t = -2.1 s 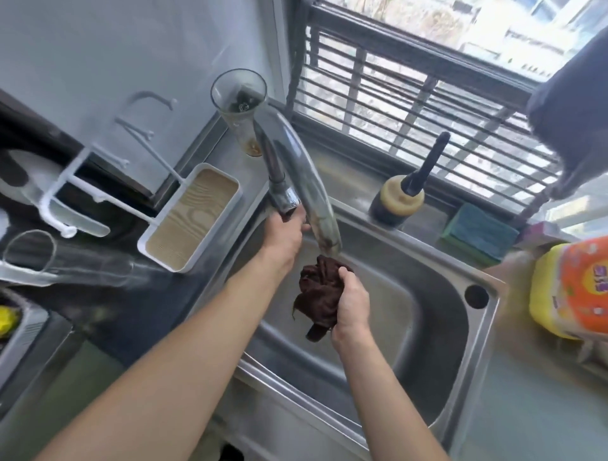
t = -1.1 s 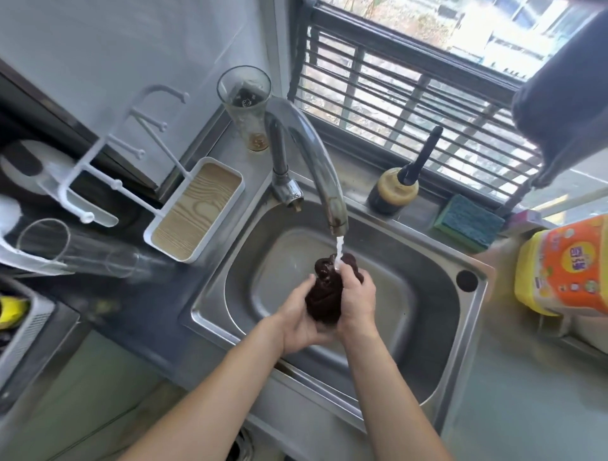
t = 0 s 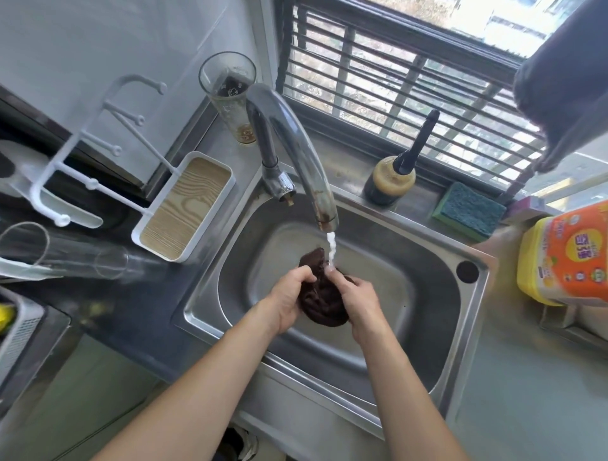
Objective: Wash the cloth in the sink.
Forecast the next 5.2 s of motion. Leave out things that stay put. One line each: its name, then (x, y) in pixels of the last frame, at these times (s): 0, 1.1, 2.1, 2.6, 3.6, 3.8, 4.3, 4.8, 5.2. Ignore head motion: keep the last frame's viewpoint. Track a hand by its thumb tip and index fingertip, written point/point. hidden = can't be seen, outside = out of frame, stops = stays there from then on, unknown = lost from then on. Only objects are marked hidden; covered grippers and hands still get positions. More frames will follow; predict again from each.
dark brown cloth: (322, 292) (323, 296) (322, 297) (330, 291) (335, 283) (325, 267) (322, 279) (318, 283) (325, 292)
left hand: (317, 281)/(328, 273) (325, 260)/(335, 270) (319, 256)/(333, 271) (322, 288)/(326, 290) (321, 260)/(327, 272) (302, 249)/(329, 264) (318, 248)/(328, 270) (304, 257)/(319, 271) (328, 265)/(333, 280)
right hand: (323, 269)/(327, 281) (341, 254)/(329, 270) (331, 253)/(325, 270) (349, 269)/(352, 269) (363, 259)/(355, 263) (313, 255)/(322, 261) (327, 254)/(317, 270) (317, 275)/(317, 268) (336, 256)/(328, 270)

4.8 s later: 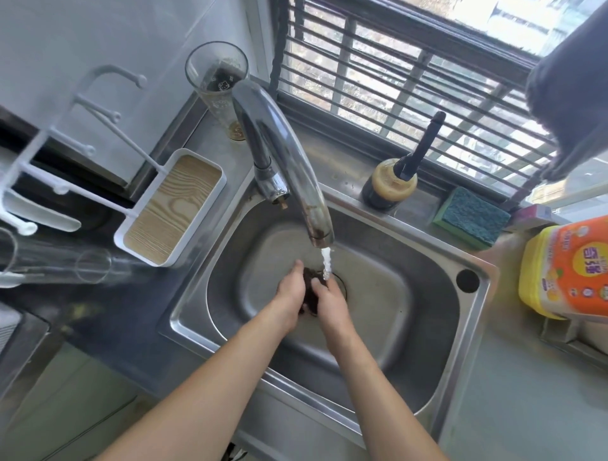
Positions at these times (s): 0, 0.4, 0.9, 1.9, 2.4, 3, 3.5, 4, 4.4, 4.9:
dark brown cloth: (313, 288) (320, 299) (319, 286) (326, 289) (318, 284) (328, 280) (309, 280) (330, 282) (312, 273) (324, 271)
left hand: (299, 262)/(314, 276) (323, 271)/(328, 287) (303, 264)/(306, 277) (307, 271)/(313, 282) (313, 265)/(320, 271) (311, 258)/(313, 271) (296, 252)/(300, 259) (331, 263)/(319, 280) (299, 272)/(300, 265) (306, 279)/(305, 263)
right hand: (311, 280)/(312, 272) (331, 260)/(323, 275) (339, 270)/(334, 264) (359, 262)/(348, 271) (326, 255)/(328, 265) (313, 260)/(316, 276) (316, 261)/(308, 264) (353, 253)/(335, 261) (337, 266)/(337, 267) (333, 265)/(352, 262)

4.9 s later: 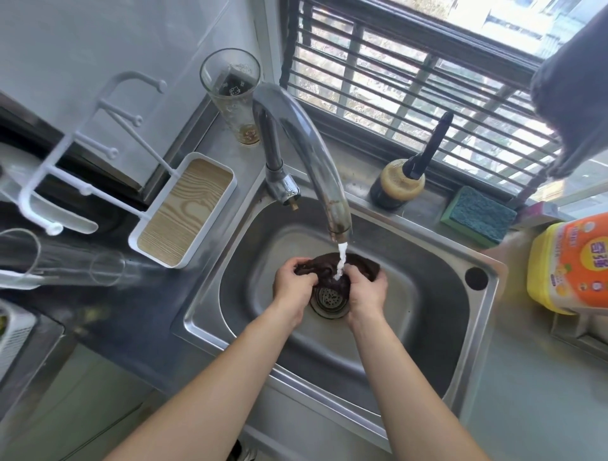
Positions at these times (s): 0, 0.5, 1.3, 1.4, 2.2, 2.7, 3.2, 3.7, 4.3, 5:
dark brown cloth: (333, 271) (344, 273) (324, 280) (322, 281) (332, 281) (329, 284) (321, 298) (337, 285) (336, 281) (320, 285)
left hand: (316, 279)/(315, 263) (324, 247)/(340, 266) (314, 252)/(331, 270) (320, 254)/(336, 274) (326, 249)/(340, 282) (319, 266)/(322, 276) (332, 257)/(339, 274) (324, 263)/(316, 271) (317, 252)/(338, 277) (313, 273)/(315, 275)
right hand: (342, 265)/(360, 262) (334, 255)/(332, 269) (329, 263)/(326, 278) (336, 255)/(331, 273) (346, 260)/(330, 270) (354, 254)/(343, 261) (339, 254)/(330, 267) (364, 267)/(345, 272) (328, 259)/(327, 282) (329, 273)/(330, 268)

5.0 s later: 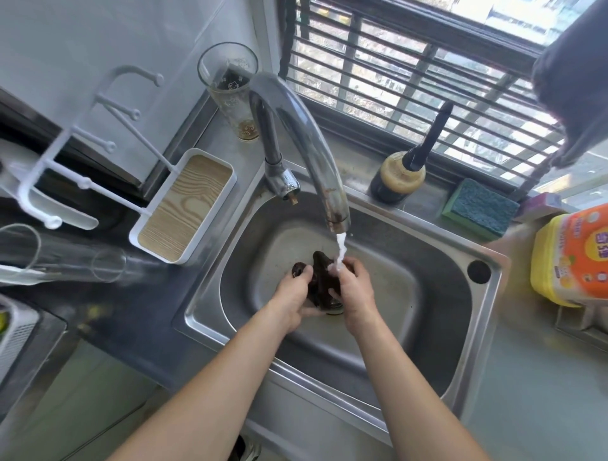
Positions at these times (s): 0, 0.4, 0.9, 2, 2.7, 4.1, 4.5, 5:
dark brown cloth: (321, 280) (326, 282) (326, 296) (333, 295) (326, 293) (337, 291) (332, 277) (342, 270)
left hand: (314, 269)/(316, 270) (320, 261)/(329, 269) (337, 267)/(346, 274) (339, 271)/(336, 284) (335, 260)/(343, 276) (324, 279)/(332, 271) (316, 267)/(317, 265) (330, 260)/(340, 273)
right hand: (330, 268)/(331, 263) (341, 247)/(340, 263) (345, 254)/(342, 260) (366, 256)/(351, 267) (341, 251)/(334, 266) (365, 253)/(344, 275) (359, 253)/(357, 256) (340, 256)/(333, 273)

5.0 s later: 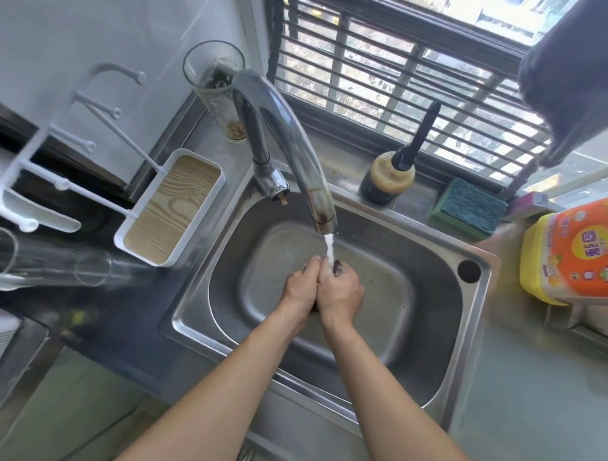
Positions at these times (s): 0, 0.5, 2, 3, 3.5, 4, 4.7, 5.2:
dark brown cloth: (333, 271) (328, 285) (334, 278) (337, 269) (327, 296) (326, 279) (327, 298) (318, 267)
left hand: (321, 261)/(331, 274) (307, 266)/(305, 269) (317, 263)/(322, 275) (312, 246)/(332, 268) (330, 258)/(339, 275) (306, 275)/(302, 263) (318, 265)/(329, 286) (297, 251)/(326, 266)
right hand: (331, 257)/(324, 274) (368, 256)/(348, 268) (322, 264)/(331, 258) (322, 251)/(325, 262) (334, 260)/(327, 276) (348, 266)/(348, 261) (334, 258)/(325, 279) (301, 258)/(308, 257)

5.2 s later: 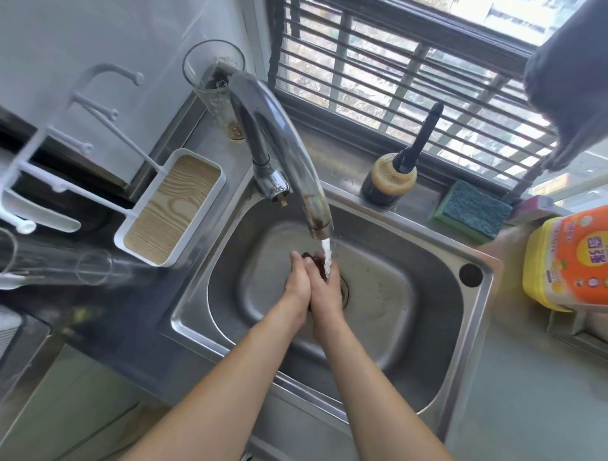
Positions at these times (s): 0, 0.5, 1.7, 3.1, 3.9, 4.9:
dark brown cloth: (317, 268) (324, 289) (308, 277) (329, 285) (314, 272) (330, 285)
left hand: (297, 252)/(326, 268) (317, 258)/(329, 278) (301, 276)/(306, 261) (317, 253)/(325, 265) (307, 257)/(312, 261) (321, 290)/(326, 283)
right hand: (301, 260)/(308, 258) (332, 253)/(324, 275) (327, 271)/(324, 267) (322, 263)/(329, 276) (334, 249)/(326, 257) (357, 251)/(338, 260)

